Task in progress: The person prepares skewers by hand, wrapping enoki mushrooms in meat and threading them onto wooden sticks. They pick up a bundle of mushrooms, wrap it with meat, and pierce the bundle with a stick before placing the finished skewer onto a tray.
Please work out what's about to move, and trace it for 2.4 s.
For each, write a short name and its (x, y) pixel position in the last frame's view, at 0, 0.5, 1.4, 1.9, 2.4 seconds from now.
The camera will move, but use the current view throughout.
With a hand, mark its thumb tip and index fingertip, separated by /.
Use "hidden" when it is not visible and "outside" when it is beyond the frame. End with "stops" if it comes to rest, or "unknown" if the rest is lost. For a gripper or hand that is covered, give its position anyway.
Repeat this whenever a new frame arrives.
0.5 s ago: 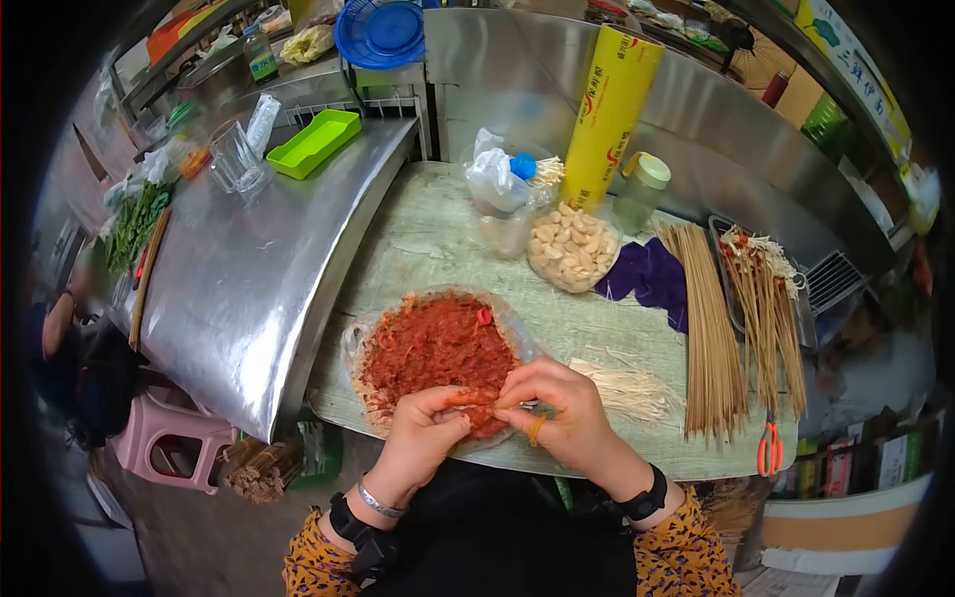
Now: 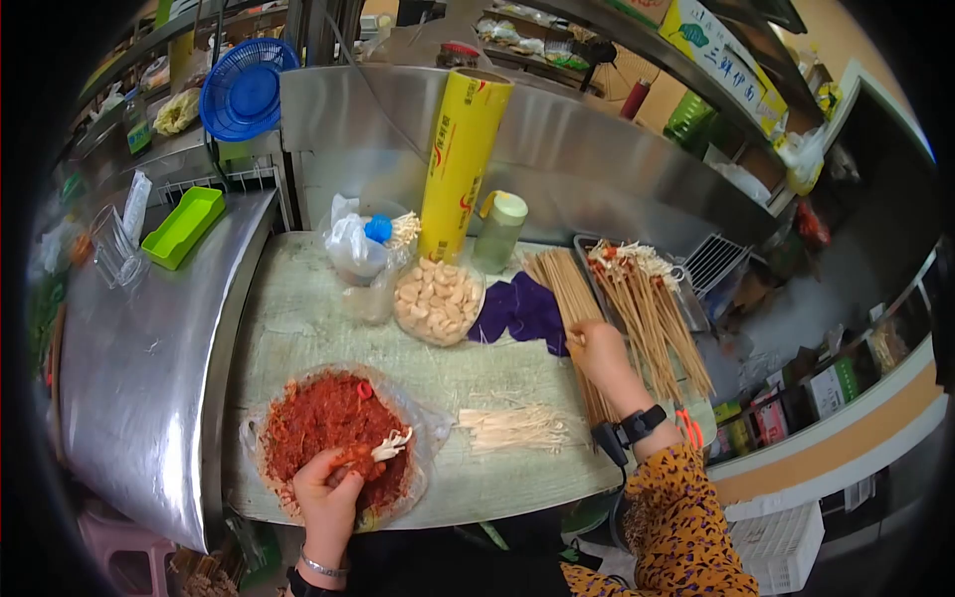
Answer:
left hand: (354, 470)/(356, 453) (356, 473)/(361, 459) (352, 464)/(349, 441) (369, 482)/(368, 458) (363, 478)/(361, 448)
right hand: (572, 341)/(576, 330) (596, 350)/(599, 351) (482, 447)/(475, 439) (514, 404)/(489, 420) (503, 409)/(480, 426)

